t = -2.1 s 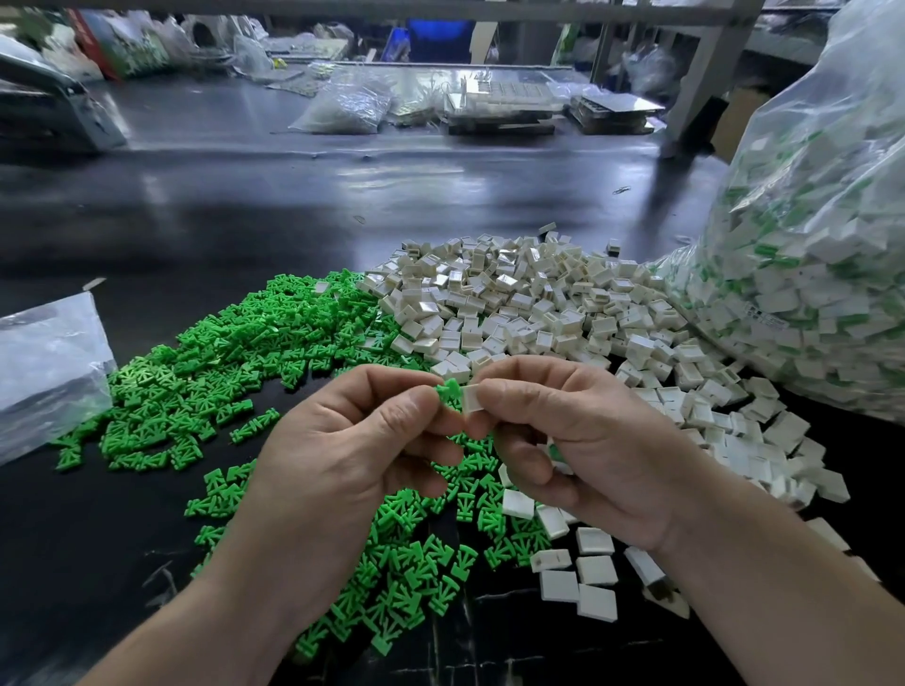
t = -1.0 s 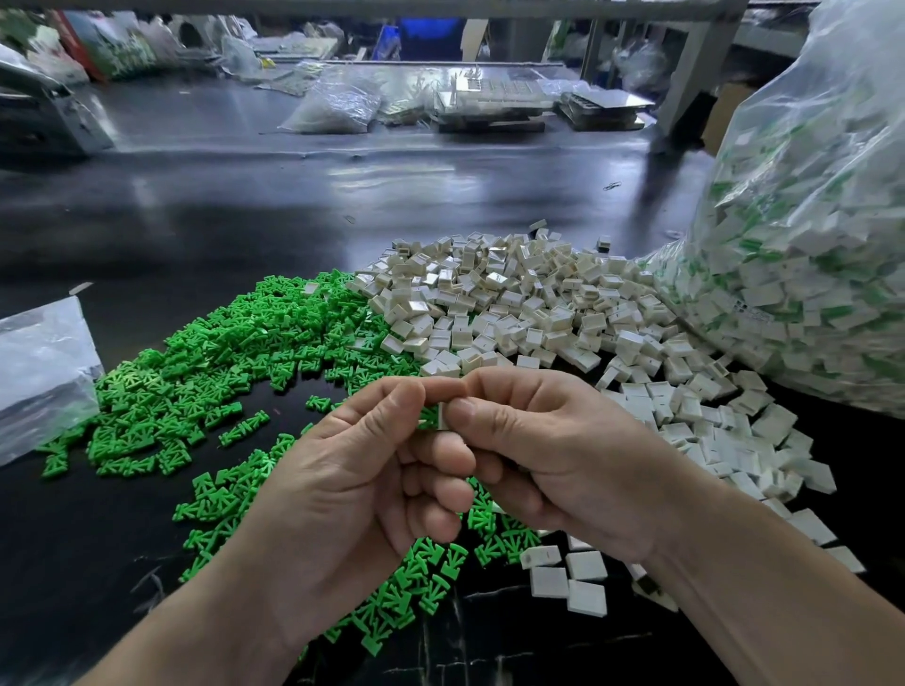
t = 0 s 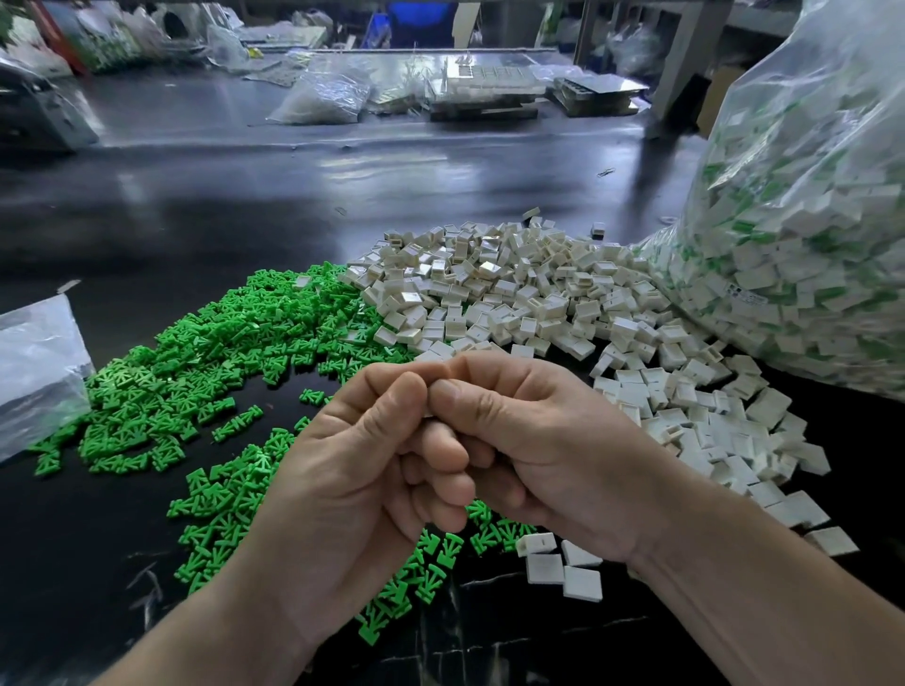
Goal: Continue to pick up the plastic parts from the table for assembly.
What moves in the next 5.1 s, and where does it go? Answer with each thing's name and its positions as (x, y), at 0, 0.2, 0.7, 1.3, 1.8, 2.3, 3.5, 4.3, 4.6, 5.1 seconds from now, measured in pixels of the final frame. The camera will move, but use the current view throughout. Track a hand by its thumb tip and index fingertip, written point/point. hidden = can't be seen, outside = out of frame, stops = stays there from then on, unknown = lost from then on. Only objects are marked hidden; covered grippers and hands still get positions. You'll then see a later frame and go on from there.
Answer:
green plastic clip: hidden hidden hidden hidden hidden hidden (410, 383) (421, 399) (418, 410) (418, 398)
white plastic cap: hidden hidden hidden hidden hidden hidden (456, 390) (437, 400) (435, 414) (431, 400)
bunch of assembled white and green parts: hidden hidden hidden (520, 462) (521, 465) hidden (528, 439) hidden hidden hidden
left hand: (421, 387)/(457, 394) (425, 385)/(453, 393) (426, 382)/(467, 393) (435, 422)/(433, 386) (425, 420)/(425, 408) (448, 465)/(396, 423) (406, 381)/(413, 369) (414, 376)/(456, 372) (423, 387)/(463, 391) (424, 384)/(462, 391)
right hand: (437, 390)/(411, 408) (433, 393)/(405, 411) (440, 380)/(411, 406) (446, 392)/(457, 424) (439, 405)/(461, 433) (527, 341)/(520, 336) (456, 394)/(434, 391) (443, 402)/(429, 424) (440, 411)/(435, 434) (434, 394)/(412, 416)

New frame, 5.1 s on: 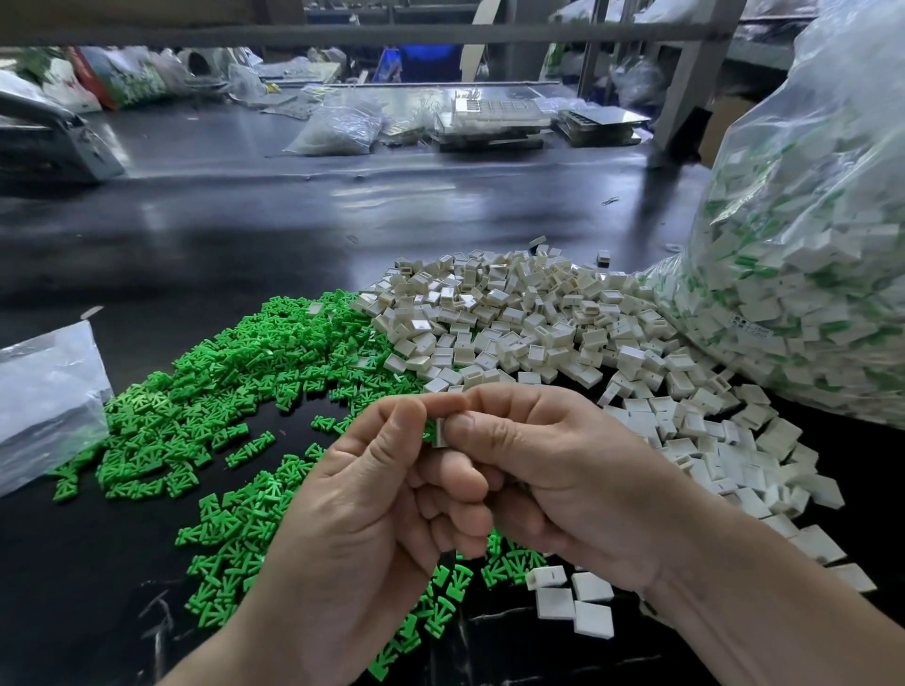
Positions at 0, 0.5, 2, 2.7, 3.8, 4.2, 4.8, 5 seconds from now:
green plastic clip: (430, 431) hidden (578, 392) hidden hidden hidden hidden hidden
white plastic cap: (441, 431) hidden (567, 401) hidden hidden hidden hidden hidden
white plastic cap: (495, 490) (495, 490) (495, 490) hidden (466, 433) (455, 434) (446, 435) (444, 439)
bunch of assembled white and green parts: hidden hidden (588, 435) hidden (520, 475) (506, 481) (504, 491) (504, 494)
left hand: (435, 418)/(472, 426) (441, 417)/(478, 426) (427, 422)/(421, 420) (435, 493)/(422, 488) (408, 426)/(432, 426) (427, 438)/(442, 427) (433, 407)/(451, 424) (416, 416)/(459, 421)
right hand: (445, 427)/(422, 446) (444, 421)/(433, 458) (541, 365)/(539, 370) (471, 465)/(490, 470) (470, 404)/(447, 438) (452, 401)/(451, 444) (445, 415)/(450, 465) (445, 421)/(440, 467)

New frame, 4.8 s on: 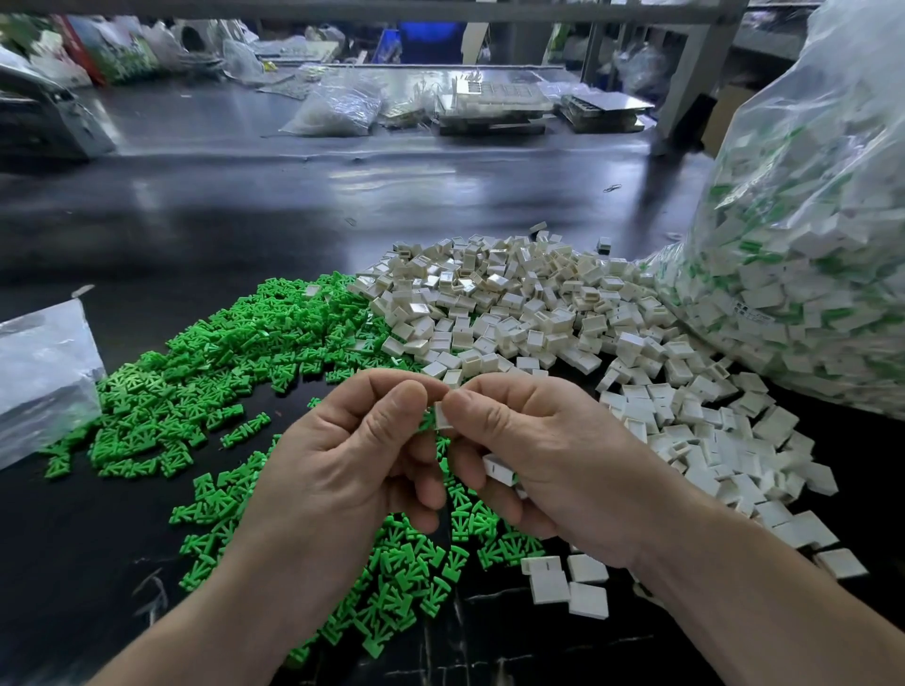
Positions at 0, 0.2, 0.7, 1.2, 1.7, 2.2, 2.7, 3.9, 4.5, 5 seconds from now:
white plastic cap: (444, 416) (442, 420) (446, 424) (448, 427) (449, 414) (558, 397) hidden hidden hidden hidden
green plastic clip: hidden hidden hidden hidden hidden hidden hidden (420, 395) (433, 400) (445, 407)
white plastic cap: (508, 505) (508, 505) (508, 505) (508, 505) (508, 505) (508, 505) (507, 496) (464, 411) (459, 406) (465, 396)
bunch of assembled white and green parts: (502, 472) (501, 475) (502, 474) (505, 475) (504, 469) (566, 420) hidden (532, 456) (519, 458) (513, 447)
left hand: (432, 387)/(449, 405) (414, 396)/(457, 402) (445, 419)/(449, 408) (443, 408)/(430, 422) (435, 427)/(445, 404) (448, 438)/(434, 422) (473, 516)/(451, 489) (417, 409)/(425, 379) (423, 414)/(425, 391) (429, 412)/(432, 402)
right hand: (444, 396)/(448, 446) (443, 402)/(437, 448) (441, 394)/(439, 446) (439, 394)/(438, 448) (441, 391)/(447, 443) (507, 363)/(510, 376) (491, 500)/(504, 481) (467, 423)/(447, 406) (447, 420)/(449, 424) (456, 396)/(464, 411)

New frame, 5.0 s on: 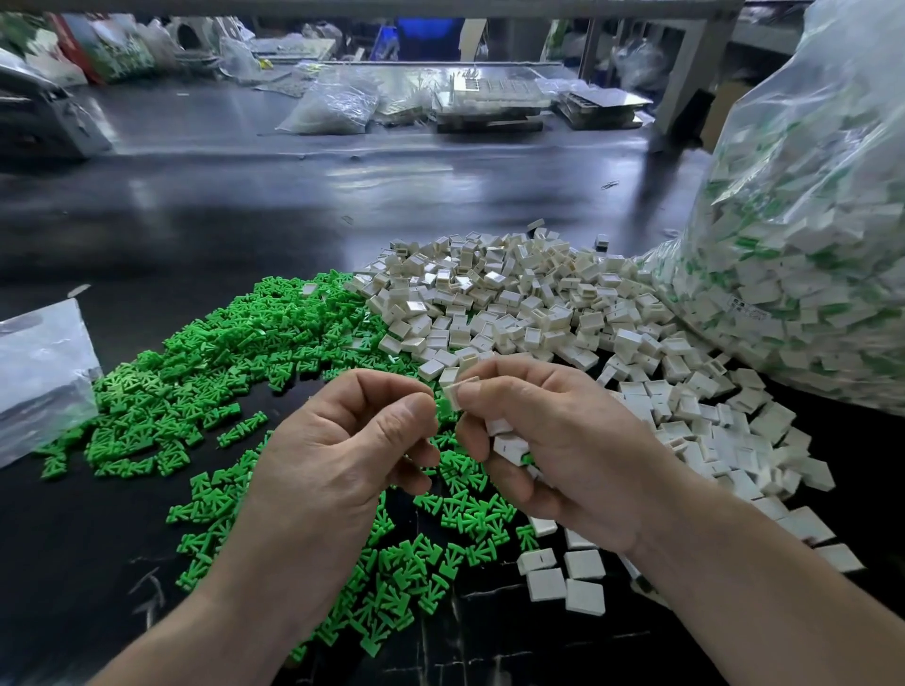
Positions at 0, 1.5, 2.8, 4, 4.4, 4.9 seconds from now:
white plastic cap: (460, 393) (438, 414) hidden hidden hidden hidden
bunch of assembled white and green parts: (509, 444) (512, 480) (550, 418) (518, 456) (528, 436) (531, 434)
left hand: (424, 410)/(428, 400) (437, 416)/(451, 397) (478, 470)/(477, 367) (478, 445)/(473, 409) (430, 417)/(405, 376) (416, 453)/(408, 445)
right hand: (452, 394)/(460, 408) (440, 402)/(439, 433) (491, 367)/(489, 367) (447, 407)/(450, 430) (464, 406)/(475, 401) (465, 384)/(460, 384)

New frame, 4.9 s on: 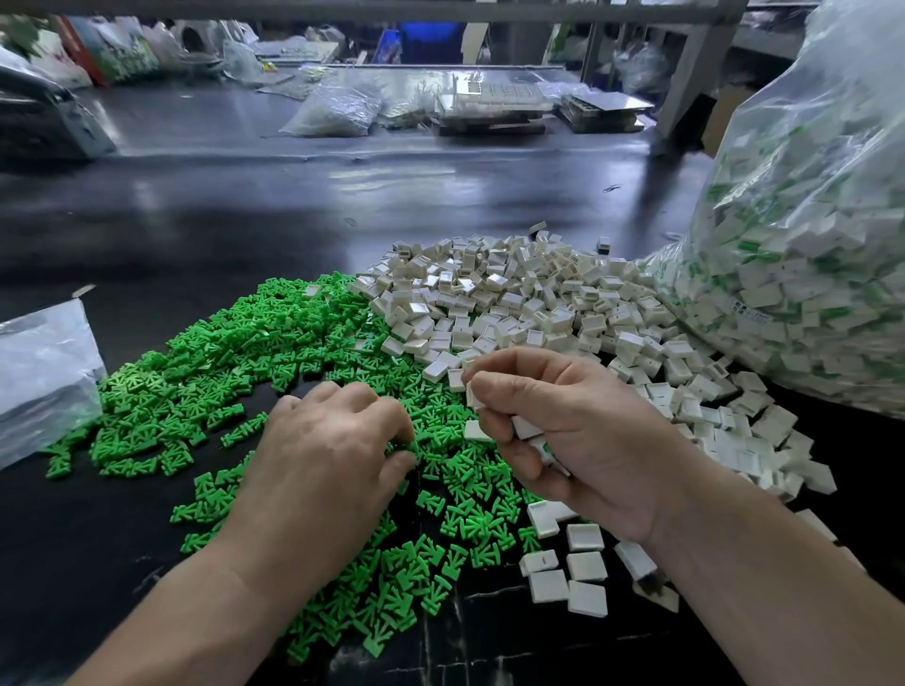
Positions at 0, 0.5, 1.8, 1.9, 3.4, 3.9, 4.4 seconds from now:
green plastic clip: hidden (416, 400) (430, 412) (431, 425) (570, 362) hidden hidden
white plastic cap: (474, 395) (467, 402) (444, 411) (438, 423) hidden hidden hidden
bunch of assembled white and green parts: (534, 436) (531, 452) (509, 467) (508, 475) (577, 393) (557, 424) hidden
left hand: (419, 454)/(411, 447) (410, 399)/(408, 385) (429, 399)/(457, 395) (433, 402)/(453, 410) (429, 428)/(425, 389) (458, 445)/(447, 407) unknown
right hand: (468, 386)/(463, 385) (453, 418)/(453, 409) (449, 411)/(426, 438) (441, 418)/(430, 449) (542, 321)/(533, 347) (498, 389)/(482, 388) unknown

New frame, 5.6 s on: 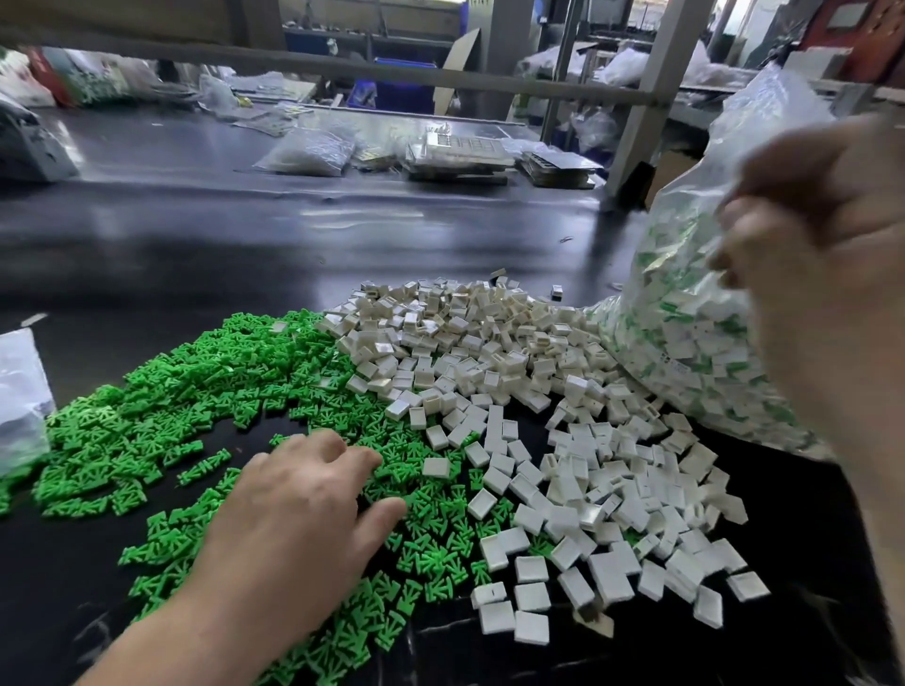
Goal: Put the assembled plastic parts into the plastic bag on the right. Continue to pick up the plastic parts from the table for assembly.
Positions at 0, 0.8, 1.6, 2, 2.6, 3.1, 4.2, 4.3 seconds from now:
green plastic clip: hidden hidden (369, 444) (394, 449) (392, 443) (400, 445) stops
white plastic cap: (436, 467) (431, 447) (431, 447) (427, 449) (415, 441) hidden (398, 476) (397, 480)

